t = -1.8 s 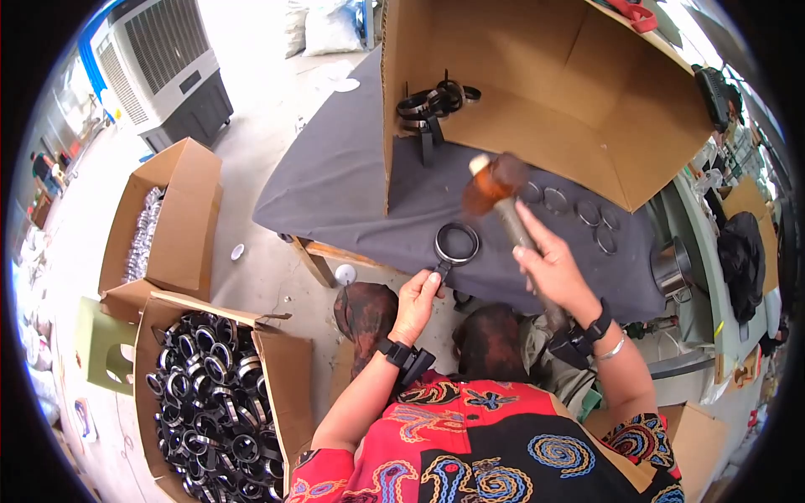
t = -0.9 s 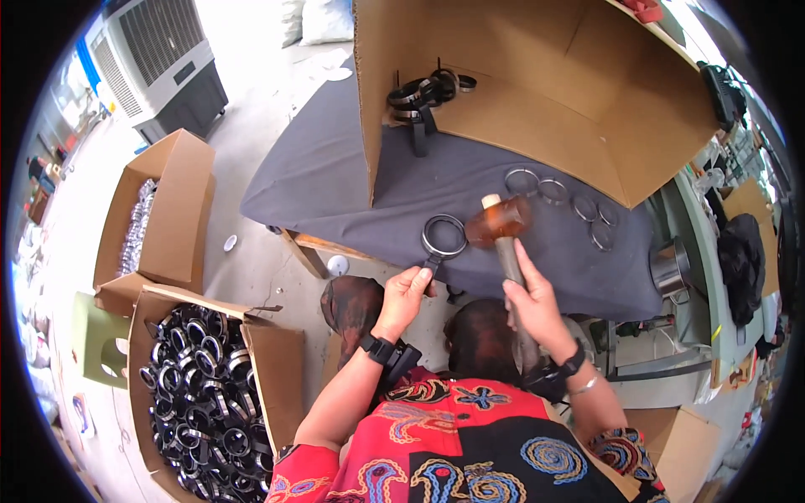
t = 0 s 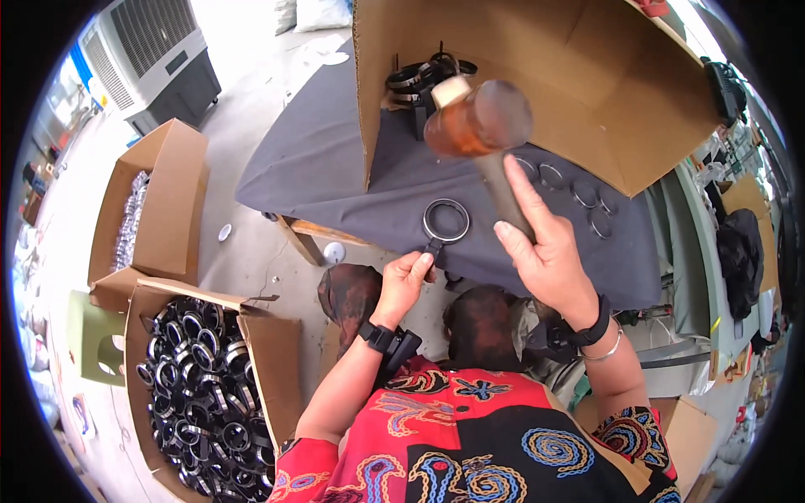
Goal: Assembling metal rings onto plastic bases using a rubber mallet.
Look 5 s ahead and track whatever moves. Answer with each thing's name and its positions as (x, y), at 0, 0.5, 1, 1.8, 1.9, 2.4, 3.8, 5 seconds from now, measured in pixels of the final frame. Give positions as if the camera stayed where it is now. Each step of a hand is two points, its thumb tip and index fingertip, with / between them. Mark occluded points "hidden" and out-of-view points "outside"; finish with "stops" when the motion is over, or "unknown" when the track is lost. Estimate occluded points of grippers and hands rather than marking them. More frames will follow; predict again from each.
rubber mallet with amber head: (492, 161) (456, 199) (502, 131) (493, 192) (526, 186) (522, 243) (530, 181) (550, 182)
black plastic base with metal ring: (445, 221) (432, 216) (445, 221) (425, 225) (435, 223) (426, 227) hidden hidden
left hand: (433, 254)/(434, 274) (412, 244)/(419, 261) (425, 250)/(431, 270) (410, 256)/(418, 275) (414, 255)/(421, 274) (410, 255)/(418, 271) (211, 282)/(192, 281) (589, 291)/(620, 253)
right hand: (492, 234)/(500, 167) (453, 247)/(453, 199) (508, 191)/(514, 131) (501, 231)/(508, 185) (509, 238)/(522, 192) (506, 276)/(528, 235) (530, 217)/(539, 194) (575, 309)/(578, 309)

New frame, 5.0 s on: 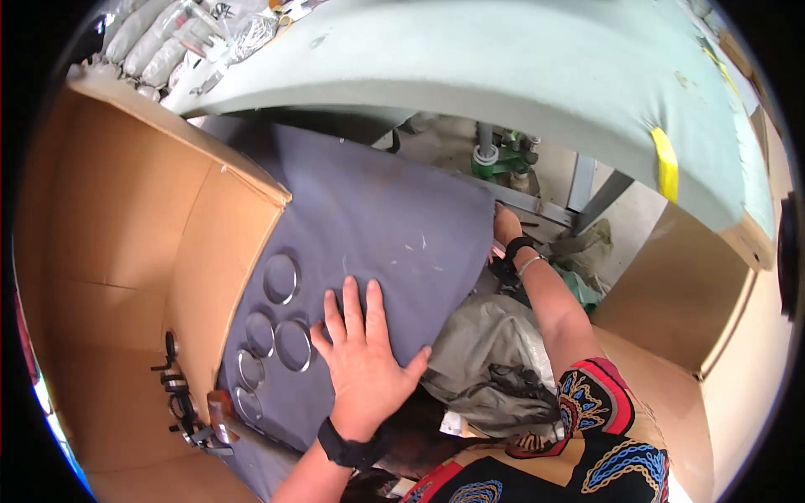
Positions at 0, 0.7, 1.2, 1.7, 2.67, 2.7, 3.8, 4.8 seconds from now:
stainless steel pot: hidden (508, 232) (515, 274) hidden hidden hidden (525, 258) (520, 254)
right hand: (490, 217)/(493, 207) (514, 247)/(518, 242) (517, 300)/(519, 294) (472, 197)/(468, 190) (445, 228)/(446, 219) (450, 229)/(452, 219) (533, 267)/(537, 269) (512, 334)/(529, 327)

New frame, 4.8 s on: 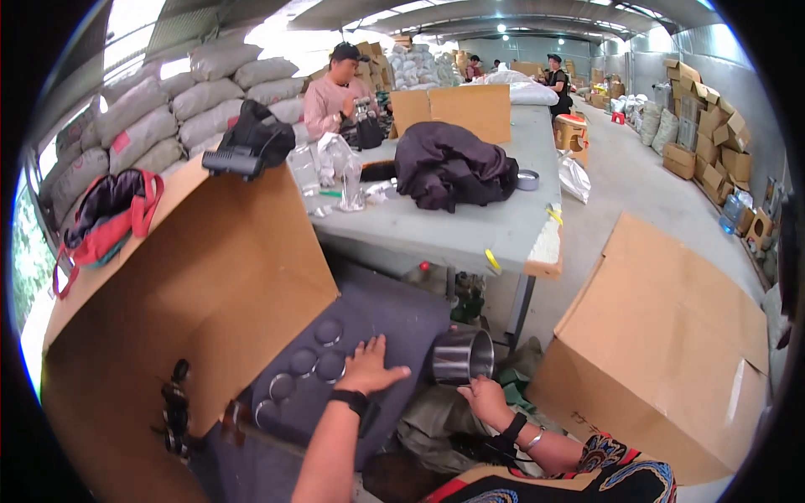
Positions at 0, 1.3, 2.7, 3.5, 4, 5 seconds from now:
rubber mallet with amber head: (255, 433) (255, 433) (255, 433) (264, 431) (274, 405) (286, 399)
stainless steel pot: (462, 356) (491, 202) hidden (500, 192) stops
left hand: (404, 376)/(377, 337) (357, 469)/(351, 451) unknown
right hand: (459, 392)/(470, 391) (513, 207)/(501, 194) (179, 294)/(116, 234) (317, 463)/(302, 433) (331, 426)/(314, 404) (169, 392)/(175, 385)

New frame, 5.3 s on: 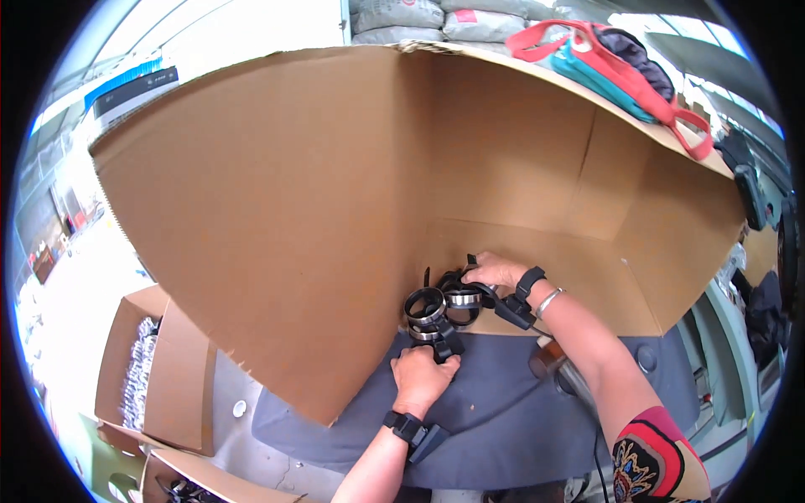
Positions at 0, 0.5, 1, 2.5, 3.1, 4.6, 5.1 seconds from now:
rubber mallet with amber head: (562, 372) (562, 372) (554, 361) (557, 427) (451, 452) (578, 396) (576, 405)
black plastic base with metal ring: (428, 331) (412, 384) (402, 417) (454, 452) (453, 456) hidden hidden
black plastic base with metal ring: (425, 306) (425, 306) (425, 306) (425, 306) (425, 306) (425, 306) (403, 375)
left hand: (453, 356)/(432, 359) (423, 408)/(417, 420) (396, 446)/(386, 465) (445, 483)/(449, 494) (448, 482)/(452, 493) (363, 452)/(361, 444) (372, 398)/(356, 392)
right hand: (465, 280)/(474, 268) (562, 355)/(574, 340) (570, 388)/(572, 383) (559, 489)/(573, 442) (495, 498)/(470, 472) (579, 438)/(583, 407) (576, 446)/(579, 412)

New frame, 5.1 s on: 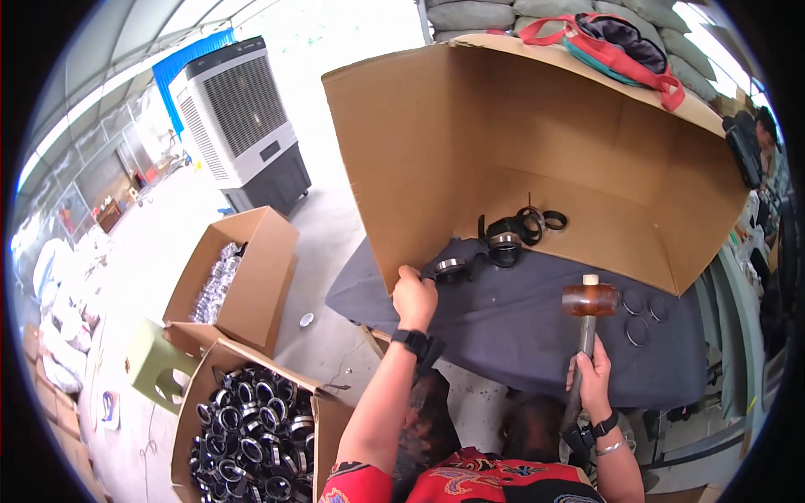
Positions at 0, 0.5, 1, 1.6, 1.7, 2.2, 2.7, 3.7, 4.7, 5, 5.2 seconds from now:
rubber mallet with amber head: (587, 324) (572, 316) (530, 279) (538, 329) (558, 316) (490, 356) (489, 309) (604, 313) (596, 316) (584, 315) (567, 302)
black plastic base with metal ring: (450, 269) (483, 343) (490, 336) (488, 334) (486, 334) (493, 332) (488, 340) hidden hidden hidden hidden
black plastic base with metal ring: (503, 239) (503, 239) (503, 239) (503, 239) (503, 239) (503, 239) (503, 239) (503, 239) (502, 297) (487, 343) (493, 340)
left hand: (423, 279)/(413, 274) (471, 370)/(462, 362) (484, 360)/(476, 372) (484, 359)/(473, 371) (481, 360)/(470, 370) (485, 360)/(479, 361) (484, 361)/(478, 367) (251, 398)/(256, 385) (467, 304)/(460, 296) (463, 358)/(455, 355) (476, 364)/(471, 371)
right hand: (579, 355)/(587, 326) (569, 347)/(576, 317) (538, 330)/(538, 282) (544, 364)/(549, 323) (560, 360)/(571, 315) (512, 391)/(500, 354) (509, 341)/(499, 299) (597, 337)/(608, 311) (588, 346)/(602, 313) (581, 345)/(592, 312) (569, 342)/(577, 298)

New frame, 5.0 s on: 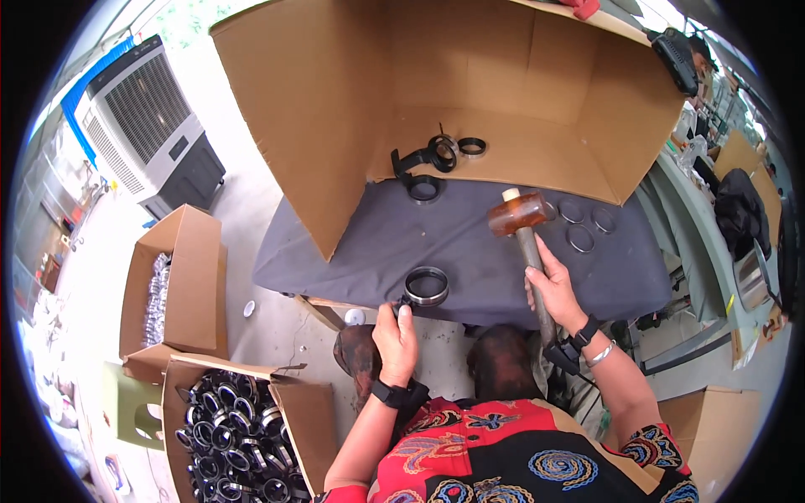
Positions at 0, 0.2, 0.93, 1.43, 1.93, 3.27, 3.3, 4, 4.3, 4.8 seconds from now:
rubber mallet with amber head: (526, 239) (503, 227) (478, 270) (475, 297) (430, 229) (549, 241) (552, 236) (545, 238) (544, 242) (551, 241)
black plastic base with metal ring: (426, 287) (433, 282) (432, 279) (425, 275) (428, 277) (262, 316) (236, 339) hidden hidden hidden
black plastic base with metal ring: (424, 189) (424, 189) (424, 189) (424, 189) (424, 189) (424, 189) (424, 189) (424, 189) (424, 189) (450, 202)
left hand: (406, 308)/(398, 307) (422, 311)/(420, 320) (430, 310)/(429, 322) (430, 308)/(429, 318) (435, 307)/(435, 314) (301, 321)/(320, 321) (271, 330)/(290, 326) (389, 192)/(390, 184) (409, 175)/(407, 166) (439, 237)/(429, 238)
right hand: (529, 270)/(533, 234) (515, 269)/(514, 221) (495, 296)/(497, 250) (492, 338)/(485, 293) (457, 292)/(433, 247) (541, 282)/(546, 241) (553, 269)/(560, 231) (541, 272)/(553, 235) (538, 278)/(550, 240) (544, 275)/(556, 236)

